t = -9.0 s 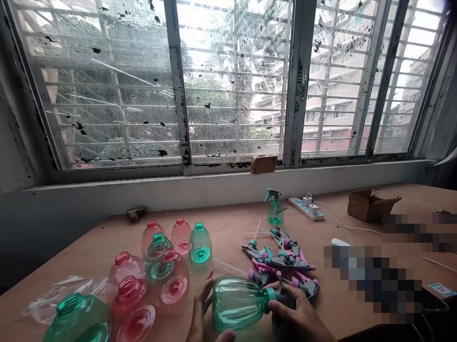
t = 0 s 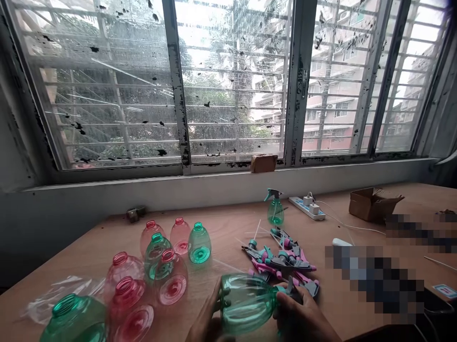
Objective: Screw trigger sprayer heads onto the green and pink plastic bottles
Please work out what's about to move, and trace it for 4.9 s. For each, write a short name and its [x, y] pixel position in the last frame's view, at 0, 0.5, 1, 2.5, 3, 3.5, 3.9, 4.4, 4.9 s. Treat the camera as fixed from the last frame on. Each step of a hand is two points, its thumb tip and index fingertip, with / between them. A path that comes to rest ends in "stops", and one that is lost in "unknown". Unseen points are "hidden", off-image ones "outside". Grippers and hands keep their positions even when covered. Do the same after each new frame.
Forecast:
green plastic bottle: hidden [246, 296] [243, 298] hidden [245, 304] [247, 303] [249, 304] [248, 308] [244, 316]
right hand: [278, 293]/[273, 297] [278, 289]/[274, 290] [275, 296]/[272, 296] [278, 300]/[276, 301] [280, 300]/[275, 302] [281, 294]/[276, 296] [281, 292]/[276, 292] [280, 294]/[277, 296] [277, 309]/[271, 302]

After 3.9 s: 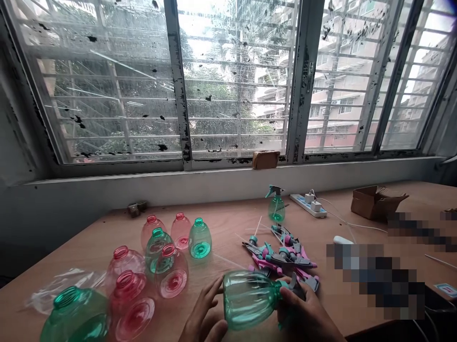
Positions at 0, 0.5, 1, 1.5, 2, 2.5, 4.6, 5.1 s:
green plastic bottle: [248, 299] [247, 303] [243, 310] [244, 303] [245, 304] [246, 304] hidden [243, 308]
left hand: [221, 317]/[223, 280] [216, 314]/[223, 279] [209, 300]/[216, 285] [224, 330]/[223, 281] [229, 334]/[218, 278] [229, 334]/[215, 277] unknown
right hand: [281, 288]/[275, 288] [280, 290]/[277, 291] [276, 305]/[271, 297] [275, 298]/[271, 294] [277, 295]/[273, 293] [279, 295]/[274, 296] [281, 294]/[274, 295] [278, 300]/[275, 303]

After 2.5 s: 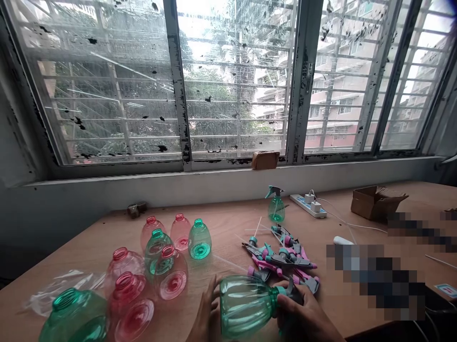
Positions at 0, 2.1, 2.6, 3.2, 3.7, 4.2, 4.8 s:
green plastic bottle: [246, 305] hidden [243, 309] [246, 304] [246, 302] [249, 295] [248, 308]

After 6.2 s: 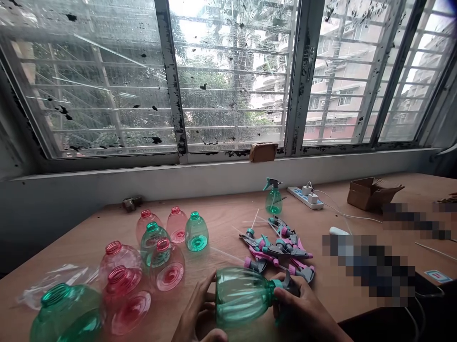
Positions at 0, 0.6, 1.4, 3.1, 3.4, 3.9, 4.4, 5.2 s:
left hand: [225, 333]/[215, 274] [224, 340]/[215, 274] outside/[223, 279] [228, 333]/[228, 291] [221, 337]/[219, 275] [223, 339]/[212, 274] [228, 336]/[222, 280] [229, 328]/[217, 278]

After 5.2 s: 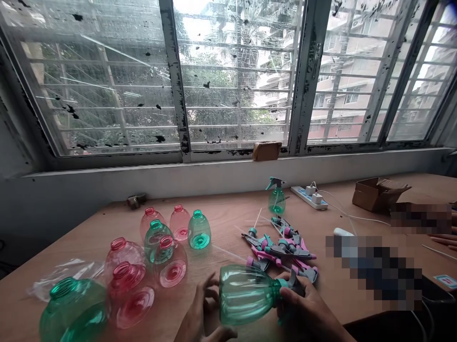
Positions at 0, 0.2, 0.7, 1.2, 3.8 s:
green plastic bottle: [246, 294] [244, 299] [248, 297] hidden [250, 307]
left hand: [231, 326]/[219, 276] [225, 330]/[214, 270] [235, 337]/[230, 283] unknown
right hand: [279, 290]/[277, 291] [278, 292]/[277, 297] [280, 284]/[275, 281] [280, 294]/[275, 284] [285, 298]/[277, 293]

